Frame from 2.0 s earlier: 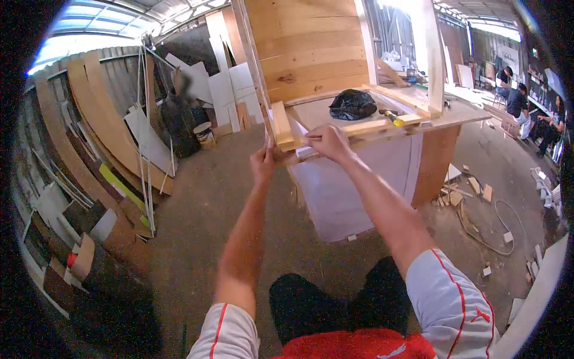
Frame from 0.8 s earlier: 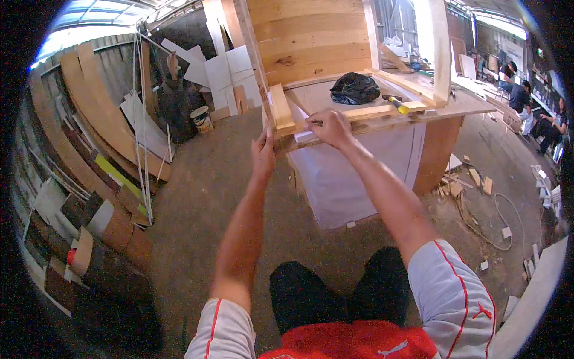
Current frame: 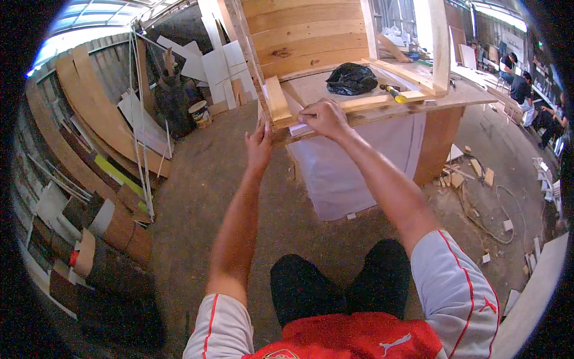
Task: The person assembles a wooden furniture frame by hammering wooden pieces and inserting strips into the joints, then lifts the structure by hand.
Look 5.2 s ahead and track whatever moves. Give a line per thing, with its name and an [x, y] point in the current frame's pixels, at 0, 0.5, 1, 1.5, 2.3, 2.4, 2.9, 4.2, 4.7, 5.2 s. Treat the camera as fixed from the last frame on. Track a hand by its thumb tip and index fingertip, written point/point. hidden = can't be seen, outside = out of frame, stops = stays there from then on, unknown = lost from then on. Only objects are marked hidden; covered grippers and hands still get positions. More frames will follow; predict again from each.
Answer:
left hand: [268, 128]/[268, 121] [270, 128]/[269, 122] [266, 123]/[272, 124] [268, 113]/[262, 117] [255, 115]/[259, 123] [256, 116]/[259, 123] [268, 120]/[265, 124] stops
right hand: [302, 119]/[304, 115] [302, 120]/[295, 107] [285, 122]/[290, 111] [282, 120]/[280, 107] [280, 120]/[278, 108] [282, 118]/[279, 105] [282, 113]/[281, 106] [277, 122]/[279, 113] [280, 125]/[285, 101] [288, 118]/[286, 109]

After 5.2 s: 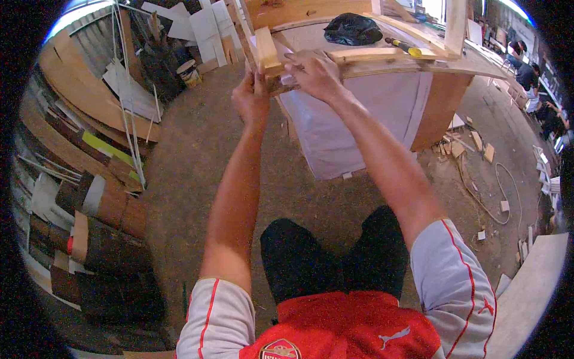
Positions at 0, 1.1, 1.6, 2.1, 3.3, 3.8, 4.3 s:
left hand: [262, 69]/[255, 70] [257, 92]/[244, 99] [237, 98]/[224, 107] [247, 105]/[233, 117] [234, 96]/[234, 100] stops
right hand: [288, 67]/[286, 58] [271, 87]/[262, 74] [259, 76]/[262, 83] [262, 54]/[259, 64] [325, 22]/[328, 24] [332, 31]/[330, 32] [331, 26]/[333, 27]

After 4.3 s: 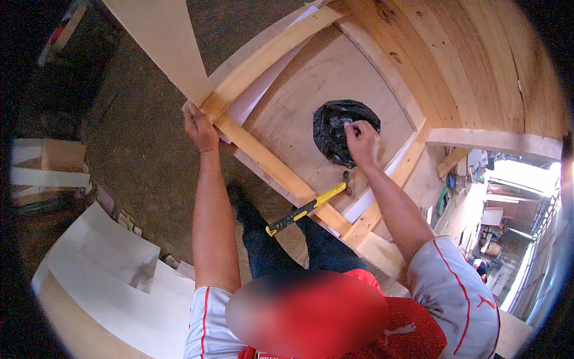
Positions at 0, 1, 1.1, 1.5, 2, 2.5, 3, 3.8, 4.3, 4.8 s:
wooden furniture frame: [350, 94] [357, 127] [358, 129] [352, 127] [350, 121] [357, 118] [366, 114] [358, 93] stops
left hand: [192, 107]/[199, 101] [202, 107]/[189, 96] [203, 106]/[191, 94] [202, 106]/[192, 96] [209, 96]/[200, 86] [206, 86]/[197, 74] [210, 92]/[203, 82] [198, 93]/[205, 84] [196, 91]/[206, 82] [197, 94]/[201, 83]
right hand: [347, 126]/[352, 126] [397, 195]/[390, 200] [399, 192]/[391, 195] [392, 193]/[386, 194] [392, 194]/[385, 194] [391, 195]/[384, 196] [332, 267]/[331, 264] [314, 143]/[311, 137] [354, 127]/[359, 124] [361, 128]/[365, 126]

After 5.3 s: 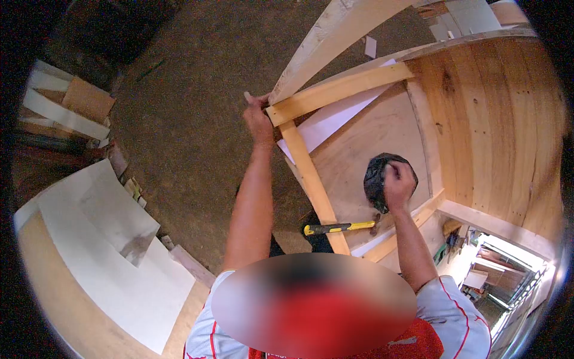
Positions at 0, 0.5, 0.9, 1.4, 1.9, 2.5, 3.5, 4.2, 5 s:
black plastic bag: [387, 180] [387, 180] [390, 181] [372, 151] stops
white laminate strip: [334, 113] [334, 113] [334, 113] [334, 113] [334, 113] [334, 113] [334, 113] [325, 87] [326, 77]
small metal nails: hidden hidden hidden hidden hidden [386, 155] [320, 158] [321, 146] hidden
right hand: [390, 167]/[392, 163] [343, 142]/[346, 136] [394, 177]/[399, 172] [382, 153]/[385, 150] [379, 151]/[383, 152] [380, 153]/[378, 148] [319, 146]/[317, 153] [325, 135]/[321, 136] [287, 159]/[278, 145]

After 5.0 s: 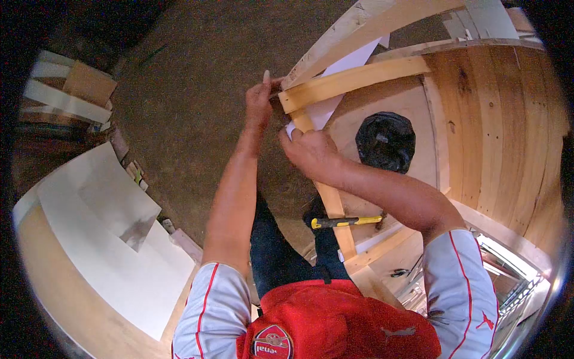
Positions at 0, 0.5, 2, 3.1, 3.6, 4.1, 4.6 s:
small metal nails: hidden hidden [326, 97] [298, 103] [303, 104] [300, 105] [297, 103]
left hand: [270, 75]/[282, 79] [288, 97]/[287, 83] [286, 98]/[281, 82] [299, 108]/[291, 95] [299, 117]/[292, 98] [302, 108]/[294, 99] [300, 106]/[293, 99]
right hand: [297, 149]/[289, 134] [290, 137]/[291, 134] [313, 99]/[316, 92] [302, 101]/[300, 91] [307, 104]/[307, 96] [303, 104]/[302, 96] [301, 105]/[296, 92]

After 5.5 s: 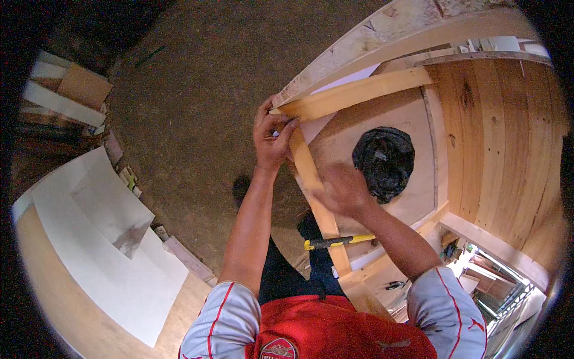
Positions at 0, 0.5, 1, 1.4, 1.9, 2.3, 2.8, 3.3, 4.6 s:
yellow and black hammer: [343, 241] [346, 239] [379, 246] [356, 190] [339, 163] [330, 158] [327, 158] [343, 162] [339, 162]
left hand: [297, 124]/[287, 119] [295, 125]/[286, 121] [295, 124]/[287, 122] [294, 125]/[285, 122] [297, 125]/[286, 122] [295, 124]/[285, 122] [294, 125]/[285, 122] [293, 124]/[284, 121] [268, 115]/[276, 98]
right hand: [314, 192]/[320, 174] [346, 247]/[349, 232] [376, 247]/[371, 237] [359, 217]/[361, 200] [341, 187]/[347, 160] [337, 185]/[342, 159] [337, 187]/[343, 161] [342, 186]/[351, 158] [344, 190]/[347, 176]

